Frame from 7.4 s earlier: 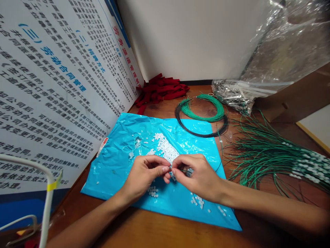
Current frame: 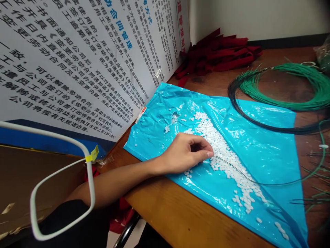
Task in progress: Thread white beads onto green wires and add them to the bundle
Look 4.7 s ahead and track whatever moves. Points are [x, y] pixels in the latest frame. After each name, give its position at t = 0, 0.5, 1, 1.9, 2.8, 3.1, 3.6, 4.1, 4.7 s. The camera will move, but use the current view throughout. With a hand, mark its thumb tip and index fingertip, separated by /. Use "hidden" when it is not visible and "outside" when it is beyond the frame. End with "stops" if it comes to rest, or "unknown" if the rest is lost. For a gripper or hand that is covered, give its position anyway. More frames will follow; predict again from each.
thin green and black wire strand: [276, 184] [320, 171] [325, 163] [235, 168] [323, 172] [326, 172] [309, 178] [311, 180] [309, 182]
left hand: [215, 155]/[213, 157] [215, 151]/[214, 155] [214, 145]/[210, 149] [202, 127]/[197, 129] [221, 153]/[217, 155] [222, 156]/[218, 155] [220, 152]/[216, 156] stops

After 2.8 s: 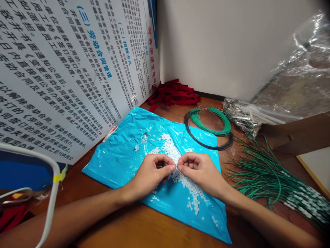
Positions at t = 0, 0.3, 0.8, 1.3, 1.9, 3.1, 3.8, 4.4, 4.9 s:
thin green and black wire strand: [223, 172] [224, 172] [220, 177] [221, 179] [220, 180] [220, 177] [226, 178] [228, 176] [227, 176]

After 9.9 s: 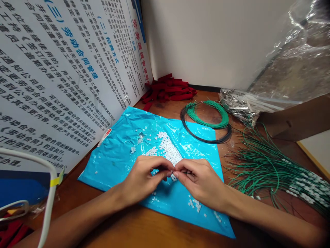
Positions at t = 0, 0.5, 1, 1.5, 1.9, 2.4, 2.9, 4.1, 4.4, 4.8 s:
thin green and black wire strand: [225, 172] [225, 172] [225, 172] [224, 171] [174, 159] [182, 169] [183, 195] [212, 196] stops
left hand: [171, 172]/[175, 174] [172, 168]/[174, 170] [172, 170]/[176, 172] [170, 168]/[173, 171] [139, 133]/[136, 132] [133, 130]/[128, 128] [160, 150]/[154, 150] [174, 168]/[172, 165] [175, 171]/[171, 167] [174, 170]/[172, 168]
right hand: [176, 174]/[175, 177] [176, 170]/[174, 171] [174, 171]/[173, 169] [175, 173]/[173, 174] [189, 166]/[186, 167] [209, 163]/[195, 158] [175, 172]/[167, 161] [174, 169]/[175, 170] stops

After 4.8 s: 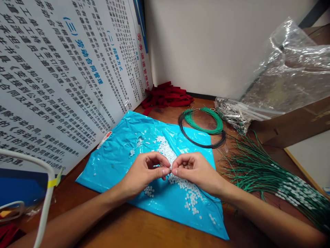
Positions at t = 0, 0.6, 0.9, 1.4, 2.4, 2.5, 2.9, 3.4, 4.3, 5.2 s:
thin green and black wire strand: [207, 197] [209, 196] [209, 195] [209, 194] [218, 175] stops
left hand: [172, 172]/[170, 170] [167, 175]/[170, 176] [166, 177]/[173, 179] [168, 175]/[171, 177] [172, 166]/[170, 171] [172, 166]/[171, 171] [173, 167]/[171, 170] [172, 167]/[170, 171] [173, 168]/[171, 173] [170, 167]/[171, 172]

